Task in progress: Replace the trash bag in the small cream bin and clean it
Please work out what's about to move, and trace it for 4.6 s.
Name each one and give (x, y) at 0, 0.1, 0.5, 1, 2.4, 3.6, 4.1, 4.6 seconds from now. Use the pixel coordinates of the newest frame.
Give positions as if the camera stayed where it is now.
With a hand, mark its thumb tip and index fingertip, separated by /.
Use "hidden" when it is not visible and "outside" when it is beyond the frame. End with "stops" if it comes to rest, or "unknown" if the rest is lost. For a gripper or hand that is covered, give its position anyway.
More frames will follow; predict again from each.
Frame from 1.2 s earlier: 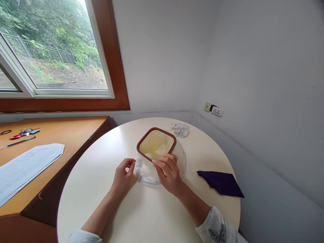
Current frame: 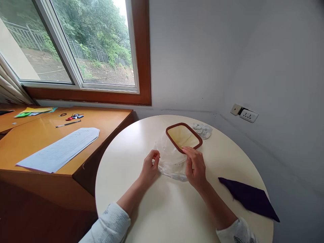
small cream bin: (180, 148) (180, 147) (177, 149) (179, 149) (165, 147) stops
brown bin rim: (184, 138) (183, 137) (179, 138) (183, 139) (172, 144) stops
white plastic trash bag: (172, 157) (172, 157) (173, 162) (173, 160) (149, 143) (149, 144) (151, 143) (154, 145)
left hand: (159, 155)/(160, 157) (159, 155)/(160, 157) (159, 156)/(160, 157) (160, 157)/(159, 157) (171, 165)/(154, 145) (172, 167)/(153, 144) (169, 165)/(149, 142) (169, 164)/(148, 140)
right hand: (189, 159)/(182, 150) (189, 158)/(182, 149) (192, 155)/(185, 147) (190, 154)/(185, 150) (175, 164)/(173, 164) (175, 164)/(175, 165) stops

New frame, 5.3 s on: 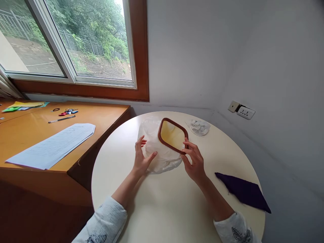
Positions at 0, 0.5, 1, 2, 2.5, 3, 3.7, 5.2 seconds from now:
brown bin rim: (173, 136) (175, 138) (176, 139) (180, 136) (185, 133) (212, 132) (219, 146) (218, 150)
white plastic trash bag: (156, 148) (158, 152) (159, 155) (163, 157) (163, 156) (162, 155) (164, 154) (166, 157)
left hand: (156, 151)/(144, 135) (159, 159)/(148, 133) (154, 153)/(146, 133) unknown
right hand: (183, 155)/(180, 153) (182, 157)/(181, 156) (183, 156)/(182, 157) (188, 151)/(186, 147) (195, 148)/(191, 147) (207, 143)/(206, 141) (213, 148)/(212, 144) (186, 155)/(184, 154)

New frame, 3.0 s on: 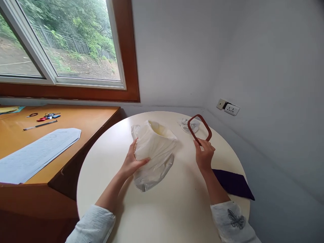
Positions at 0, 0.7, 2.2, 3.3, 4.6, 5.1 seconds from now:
small cream bin: (153, 146) (156, 145) hidden hidden (159, 141) (159, 141)
brown bin rim: (199, 130) (208, 143) (205, 148) stops
white plastic trash bag: (153, 157) (154, 156) (158, 158) (157, 156) (159, 154) (163, 156)
right hand: (196, 141)/(195, 139) (202, 146)/(201, 141) (178, 154)/(175, 153) (179, 145)/(174, 141) (185, 143)/(179, 137) (188, 140)/(184, 131)

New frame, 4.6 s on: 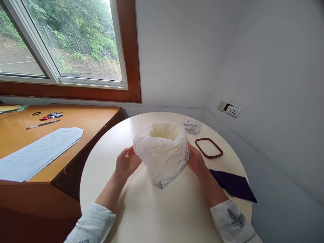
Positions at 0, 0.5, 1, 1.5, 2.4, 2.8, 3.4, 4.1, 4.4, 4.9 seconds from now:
white plastic trash bag: (162, 155) (166, 156) (165, 159) (165, 154) (163, 147) (155, 159) (154, 152) (158, 145) (160, 140) (159, 138)
left hand: (133, 147)/(136, 146) (139, 149)/(142, 146) (142, 148)/(147, 146) (139, 151)/(142, 138) (135, 150)/(139, 138) (146, 159)/(149, 144) (138, 149)/(137, 143) (147, 158)/(149, 156) (148, 155)/(147, 157) (152, 155)/(155, 150)
right hand: (188, 143)/(182, 137) (191, 141)/(187, 132) (184, 146)/(179, 146) (183, 139)/(181, 138) (183, 128)/(179, 124) (173, 167)/(162, 179) (166, 166)/(154, 161) (161, 157)/(157, 151) (164, 153)/(161, 148) (161, 160)/(153, 156)

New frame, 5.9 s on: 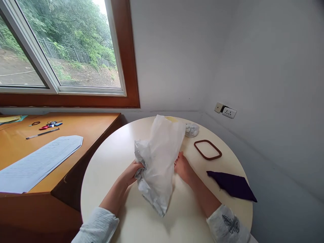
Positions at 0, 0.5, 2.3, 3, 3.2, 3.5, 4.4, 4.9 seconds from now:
white plastic trash bag: (160, 162) (161, 180) (157, 163) (142, 161) (142, 162) (150, 162) (163, 156) (127, 148)
right hand: (182, 152)/(171, 154) (187, 151)/(181, 148) (186, 151)/(186, 152) (174, 162)/(174, 163) (173, 164)/(175, 168) (177, 161)/(182, 167) (198, 148)/(197, 148) (195, 149)/(193, 149)

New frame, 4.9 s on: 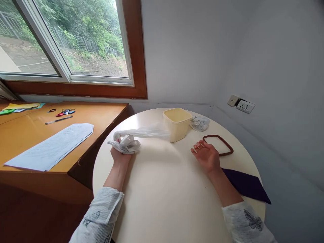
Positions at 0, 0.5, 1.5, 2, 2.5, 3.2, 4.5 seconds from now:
white plastic trash bag: (134, 138) (127, 137) (135, 131) (135, 137) stops
left hand: (119, 135)/(124, 139) (133, 137)/(130, 141) (134, 138)/(127, 132) (155, 144)/(158, 142) (173, 150)/(177, 150) (171, 145)/(174, 147) (165, 149)/(169, 151)
right hand: (205, 143)/(203, 143) (201, 144)/(199, 144) (198, 145)/(199, 146) (199, 142)/(201, 146) (193, 138)/(194, 137) (184, 134)/(184, 133) (195, 127)/(200, 121)

